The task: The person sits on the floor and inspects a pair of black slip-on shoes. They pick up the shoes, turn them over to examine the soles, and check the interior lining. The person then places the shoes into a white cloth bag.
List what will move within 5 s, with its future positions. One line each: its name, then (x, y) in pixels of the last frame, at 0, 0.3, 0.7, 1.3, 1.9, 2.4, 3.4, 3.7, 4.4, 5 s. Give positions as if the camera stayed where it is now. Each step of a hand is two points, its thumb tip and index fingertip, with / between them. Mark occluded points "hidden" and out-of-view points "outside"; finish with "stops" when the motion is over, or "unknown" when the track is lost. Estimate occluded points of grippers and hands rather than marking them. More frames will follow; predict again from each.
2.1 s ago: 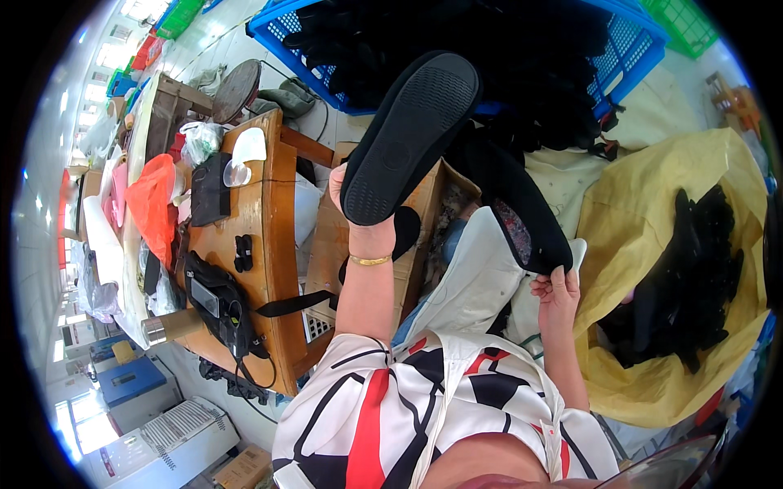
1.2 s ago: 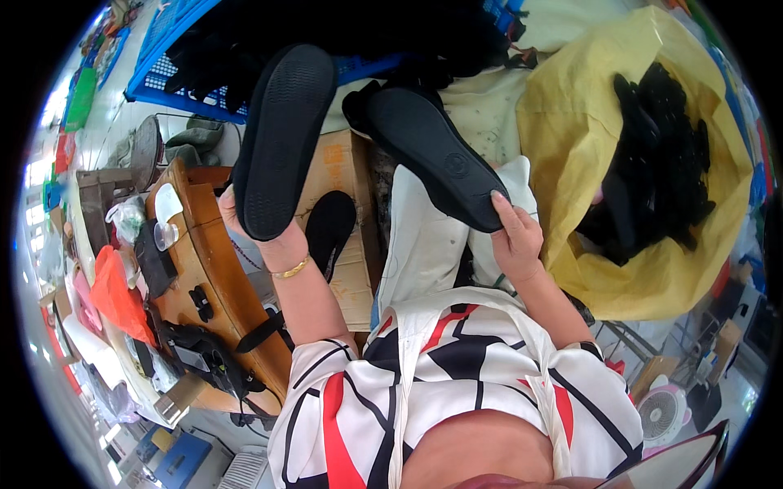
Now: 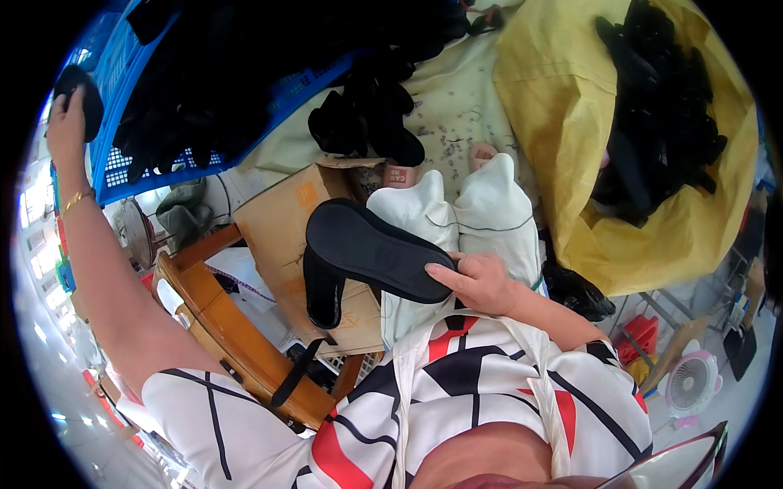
black slip-on shoe: (81, 100) (115, 75) (115, 85) (115, 85) (115, 85) (115, 85) (115, 85) hidden hidden hidden
black slip-on shoe: (377, 251) (383, 222) (384, 211) (395, 206) (398, 202) (396, 202) (397, 202) (397, 203) (380, 208) (403, 192)
black slip-on shoe: (343, 122) (343, 122) (343, 122) (343, 122) (333, 119) (307, 118) (304, 119) (331, 113) hidden hidden
right hand: (456, 281)/(430, 269) (459, 266)/(436, 245) (464, 258)/(439, 239) (471, 252)/(451, 226) (483, 256)/(458, 225) (473, 251)/(454, 222) (471, 250)/(455, 220) (472, 253)/(451, 221) (465, 259)/(442, 246) (459, 252)/(448, 223)

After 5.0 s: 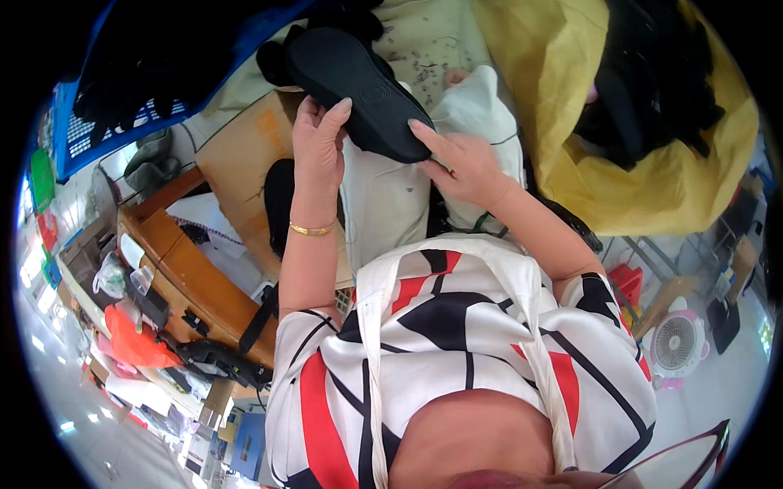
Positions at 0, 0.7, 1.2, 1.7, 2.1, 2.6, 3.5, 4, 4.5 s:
black slip-on shoe: (360, 94) hidden hidden hidden hidden hidden (340, 102) hidden hidden
thin black thread: (478, 141) (462, 141) hidden hidden hidden (470, 131) (472, 146) (499, 145) (487, 151)
left hand: (344, 106)/(333, 87) (360, 133)/(352, 115) (317, 236)/(311, 232) (317, 249)/(312, 245) (322, 246)/(316, 241) (344, 241)/(342, 237) (419, 193)/(422, 178) (444, 150)/(444, 147) (441, 224)/(437, 223)
right hand: (427, 164)/(412, 129) (498, 156)/(494, 144) (475, 136)/(469, 126) (498, 148)/(490, 138) (498, 145)/(492, 134) (502, 142)/(498, 131) (519, 170)/(517, 159) (483, 200)/(479, 194) (484, 188)/(472, 191)

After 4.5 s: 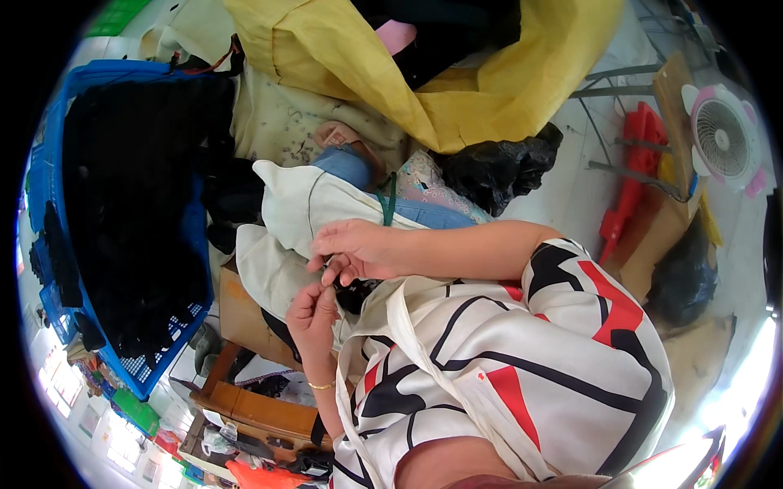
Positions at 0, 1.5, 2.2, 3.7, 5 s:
black slip-on shoe with floral lining: (279, 330) (279, 330) (279, 330) (297, 353) (313, 335)
thin black thread: (312, 205) (344, 258) hidden hidden hidden
left hand: (328, 289)/(330, 289) (338, 309)/(348, 307) (329, 319)/(331, 314) (321, 353)/(320, 355) (296, 340)/(292, 363)
right hand: (314, 244)/(317, 250) (368, 132)/(366, 143) (381, 55)/(369, 66) (289, 197)/(280, 195) (297, 195)/(288, 202)

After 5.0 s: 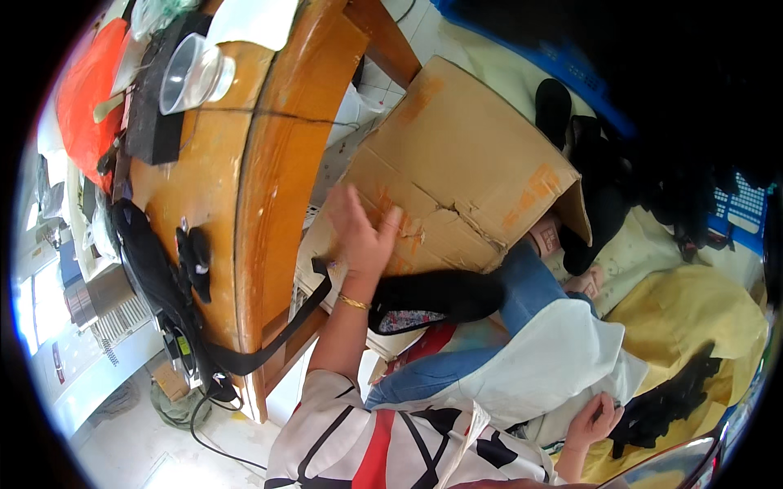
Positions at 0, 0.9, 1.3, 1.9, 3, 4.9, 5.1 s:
black slip-on shoe: (599, 208) (599, 208) (599, 208) (599, 208) (594, 224) (613, 271) (614, 273)
black slip-on shoe with floral lining: (436, 300) (436, 300) (436, 300) (392, 261) (479, 239) stops
black slip-on shoe: hidden hidden hidden hidden (575, 266) (601, 228) (616, 240)
left hand: (400, 217)/(349, 186) (354, 185)/(337, 182) (347, 198)/(337, 186) (375, 265)/(368, 225) (579, 256)/(573, 247) (599, 227)/(599, 211) (614, 231)/(615, 231)
right hand: (602, 398)/(604, 395) (591, 399)/(597, 392) (584, 398)/(586, 392) (581, 404)/(589, 399) (585, 252)/(592, 240) (605, 278)/(601, 274) (605, 279)/(600, 274)

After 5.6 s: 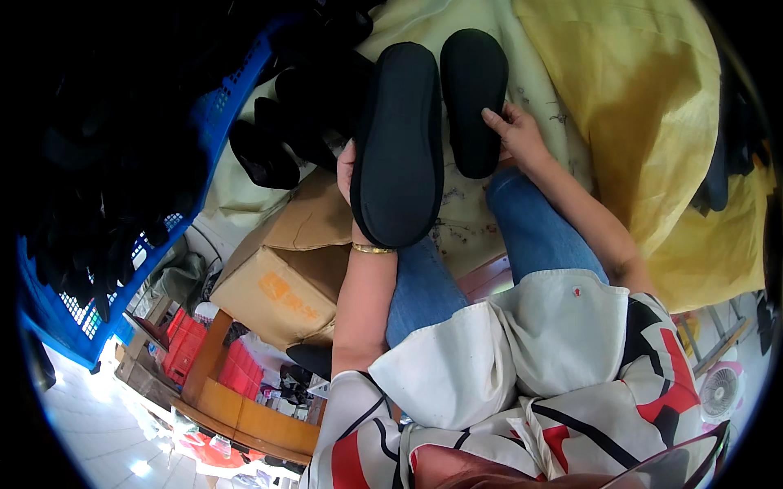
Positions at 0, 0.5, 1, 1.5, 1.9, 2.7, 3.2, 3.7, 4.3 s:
black slip-on shoe: (473, 101) (477, 102) (476, 103) (476, 103) (503, 75) (476, 57) stops
black slip-on shoe: (398, 144) (402, 147) (403, 147) (403, 148) (447, 105) (442, 74) stops
black slip-on shoe: hidden hidden hidden hidden (360, 127) (400, 125) stops
left hand: (354, 141)/(384, 122) (346, 142)/(395, 121) (345, 141)/(394, 118) (344, 142)/(395, 117) (463, 125)/(453, 111) (397, 122)/(393, 121) (414, 138)/(409, 124) (420, 140)/(414, 125) (422, 140)/(414, 124)
right hand: (483, 112)/(483, 109) (484, 111)/(482, 108) (484, 112)/(482, 109) (483, 112)/(483, 110) (510, 91)/(517, 88) (462, 125)/(463, 107) (478, 118)/(473, 117) stops

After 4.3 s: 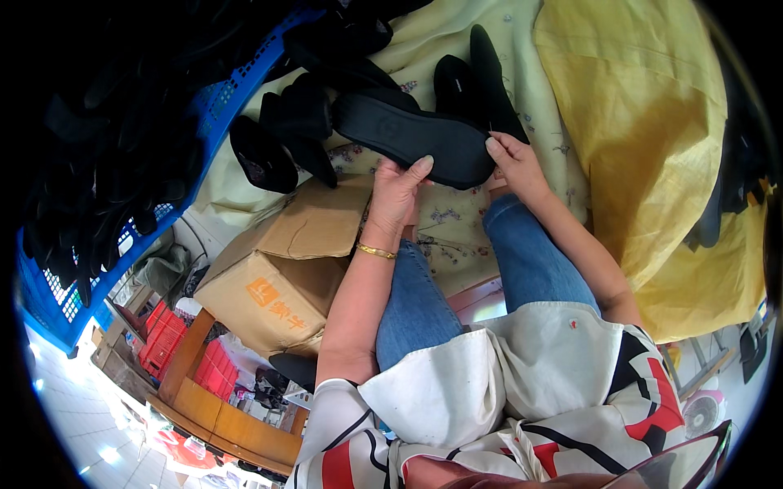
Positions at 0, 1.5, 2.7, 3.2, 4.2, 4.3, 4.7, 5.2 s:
black slip-on shoe: (414, 141) (413, 140) (414, 140) (443, 134) (452, 140) (457, 144) stops
black slip-on shoe: (308, 105) (308, 105) (308, 105) (308, 105) (324, 110) (329, 102) (342, 104) (350, 105)
left hand: (428, 159)/(421, 141) (429, 159)/(421, 139) (429, 159)/(422, 140) (439, 171)/(430, 155) (314, 145)/(338, 116) (321, 147)/(344, 115) (328, 149)/(352, 118) (346, 144)/(365, 121)
right hand: (487, 142)/(482, 138) (488, 142)/(481, 138) (487, 141)/(482, 134) (505, 132)/(502, 126) (496, 139)/(498, 131) stops

